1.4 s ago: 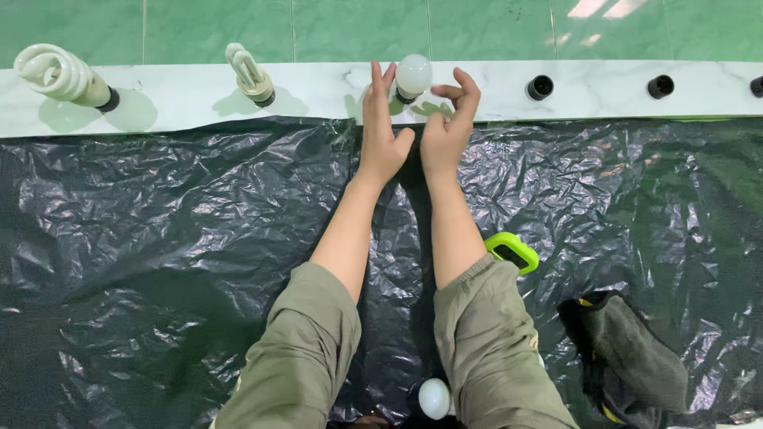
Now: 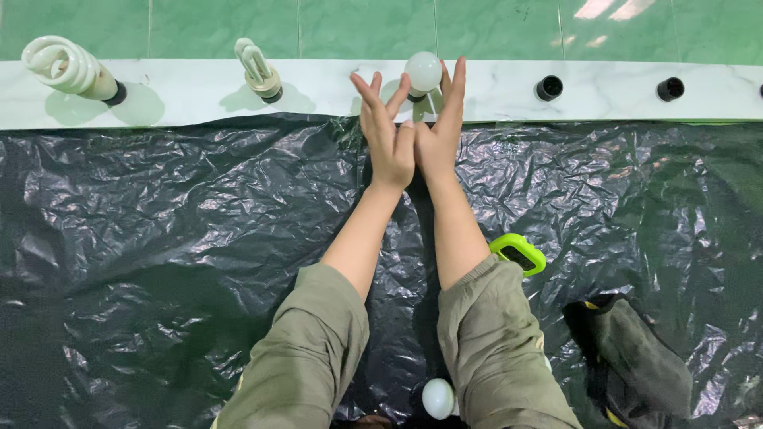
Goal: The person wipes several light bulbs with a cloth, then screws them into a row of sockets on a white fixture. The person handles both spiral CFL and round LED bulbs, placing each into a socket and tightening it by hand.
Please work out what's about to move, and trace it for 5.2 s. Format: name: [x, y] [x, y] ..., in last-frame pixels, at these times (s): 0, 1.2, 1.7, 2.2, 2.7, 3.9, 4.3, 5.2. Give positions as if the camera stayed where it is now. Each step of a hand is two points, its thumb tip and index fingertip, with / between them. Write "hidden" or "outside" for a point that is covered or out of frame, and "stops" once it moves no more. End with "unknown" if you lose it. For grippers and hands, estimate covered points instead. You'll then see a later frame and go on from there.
round white LED bulb: [422, 73] [416, 64] [317, 82] stops
round white LED bulb: [438, 398] [438, 398] [438, 398] [438, 398] [438, 398] [444, 318] [444, 149] [484, 63]
round white LED bulb: hidden hidden hidden hidden hidden [479, 312] [468, 331] [468, 331]
round white LED bulb: hidden hidden hidden hidden hidden [453, 313] [488, 349] [488, 349]
left hand: [408, 123]/[355, 72] [416, 115]/[367, 66] [397, 119]/[382, 79] [393, 122]/[380, 89] [406, 128]/[400, 104] [442, 300]/[436, 255] [450, 153]/[426, 110] [460, 87]/[451, 58]
right hand: [417, 119]/[463, 57] [417, 112]/[461, 63] [419, 102]/[430, 98] [415, 105]/[434, 82] [476, 120]/[499, 73] [456, 345]/[463, 294] [486, 195]/[501, 152] [476, 143]/[491, 80]

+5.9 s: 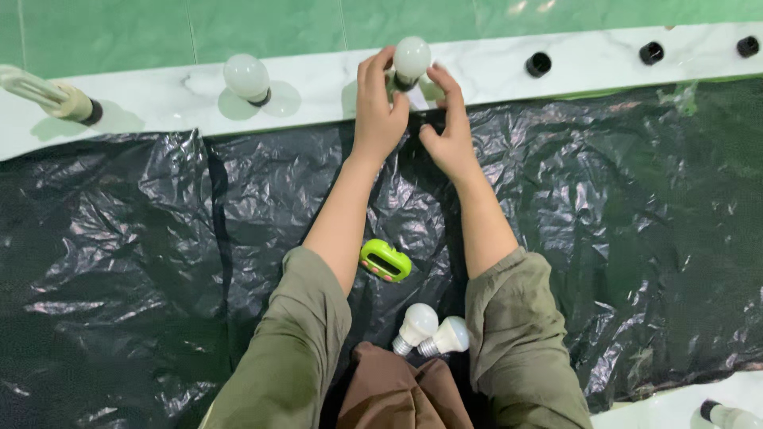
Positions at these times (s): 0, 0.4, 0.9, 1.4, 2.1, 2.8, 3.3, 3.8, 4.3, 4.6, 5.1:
left hand: [393, 93]/[392, 48] [392, 92]/[385, 46] [394, 92]/[392, 55] [392, 92]/[384, 44] [396, 97]/[367, 34] [395, 100]/[375, 40] [396, 97]/[376, 38] [396, 99]/[372, 39] [394, 101]/[372, 38] [391, 99]/[383, 46] [390, 97]/[389, 59]
right hand: [427, 131]/[435, 68] [426, 129]/[433, 70] [427, 131]/[436, 78] [428, 129]/[441, 67] [432, 125]/[456, 61] [438, 125]/[454, 62] [434, 125]/[457, 65] [429, 125]/[455, 64] [422, 127]/[449, 63] [424, 123]/[451, 61] [429, 118]/[435, 74]

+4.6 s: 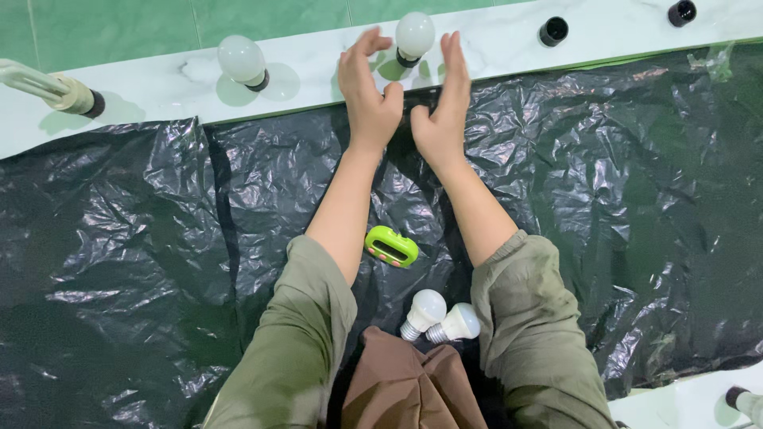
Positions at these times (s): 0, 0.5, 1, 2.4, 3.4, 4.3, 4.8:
round white LED bulb: [414, 36] [414, 36] [416, 36] [412, 37] [415, 45] [438, 45] [438, 45]
round white LED bulb: [426, 311] [426, 311] [426, 311] [426, 311] [426, 311] [437, 302] [488, 299]
left hand: [390, 84]/[377, 28] [388, 82]/[385, 41] [399, 86]/[396, 36] [402, 97]/[393, 34] [411, 104]/[396, 38] [417, 98]/[393, 32] [436, 121]/[404, 54]
right hand: [425, 108]/[450, 39] [431, 103]/[436, 54] [423, 98]/[441, 46] [415, 103]/[442, 37] [424, 109]/[437, 43] [411, 333]/[400, 315] [476, 271]/[444, 248]

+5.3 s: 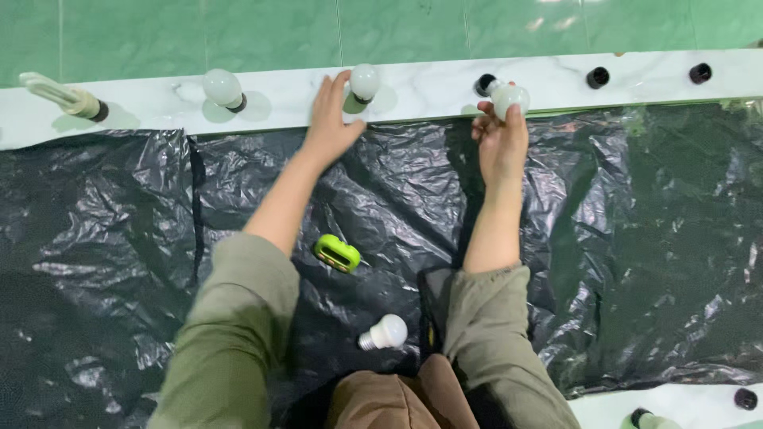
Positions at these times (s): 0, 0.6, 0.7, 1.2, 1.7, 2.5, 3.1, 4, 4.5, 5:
round white LED bulb: [508, 98] [483, 58] [479, 63] [471, 61] [473, 51] [470, 53] [462, 52] [471, 54] stops
left hand: [361, 114]/[346, 64] [458, 97]/[462, 63] [458, 100]/[457, 62] [458, 101]/[452, 51] [456, 106]/[451, 52] [457, 106]/[449, 53] [458, 106]/[442, 46] stops
right hand: [522, 105]/[509, 81] [499, 64]/[476, 72] [493, 62]/[480, 67] [490, 65]/[480, 55] [483, 79]/[487, 54] [476, 83]/[482, 64] [475, 88]/[480, 60] [477, 92]/[520, 47] [486, 92]/[514, 49] [486, 93]/[518, 49]

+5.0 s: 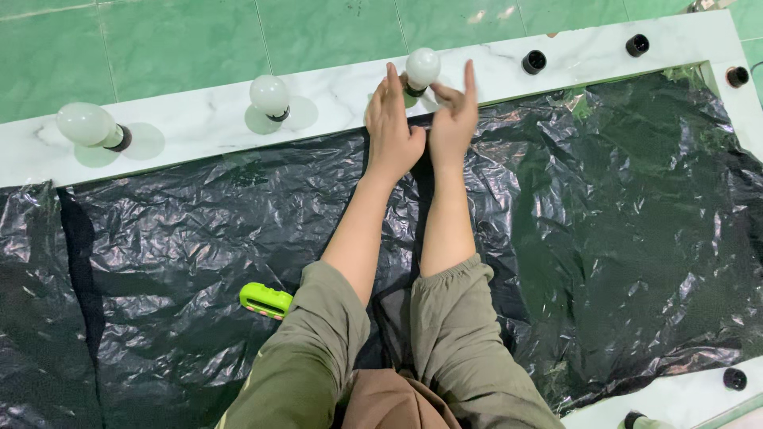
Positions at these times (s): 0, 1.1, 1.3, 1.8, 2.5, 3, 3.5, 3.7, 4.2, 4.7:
round white LED bulb: [422, 68] [421, 69] [420, 68] [419, 68] [420, 71] [422, 72] [423, 71] [421, 71] [422, 71] [279, 126]
left hand: [413, 126]/[388, 64] [406, 119]/[377, 61] [407, 120]/[376, 62] [409, 122]/[377, 66] [413, 122]/[378, 66] [412, 121]/[377, 64] [410, 125]/[382, 70] [414, 131]/[403, 75] [414, 134]/[404, 78] [473, 151]/[464, 94]
right hand: [444, 110]/[472, 62] [441, 107]/[472, 57] [443, 108]/[476, 61] [448, 109]/[475, 60] [436, 112]/[462, 62] [428, 118]/[462, 65] [426, 117]/[443, 62] [427, 117]/[439, 61] [426, 119]/[439, 71] [413, 129]/[422, 115]

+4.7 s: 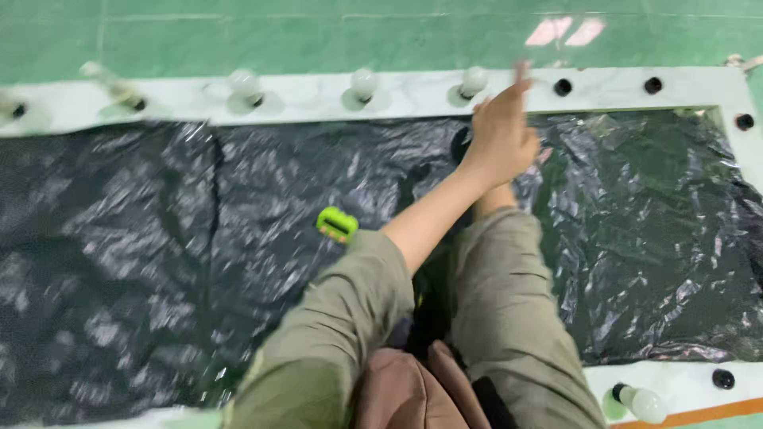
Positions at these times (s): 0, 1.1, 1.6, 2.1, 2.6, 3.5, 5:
round white LED bulb: hidden [439, 261] [494, 130] [486, 99] [480, 95] [481, 90] [479, 82]
left hand: [525, 127]/[526, 74] [378, 240]/[386, 193] [419, 195]/[423, 170] [450, 128]/[458, 107] [457, 129]/[468, 90] [460, 131]/[462, 84] [460, 124]/[450, 75]
right hand: [469, 117]/[479, 107] [433, 274]/[449, 245] [482, 144]/[515, 120] [476, 109]/[501, 89] [473, 112]/[498, 83] [471, 111]/[500, 87] [486, 97]/[501, 83]

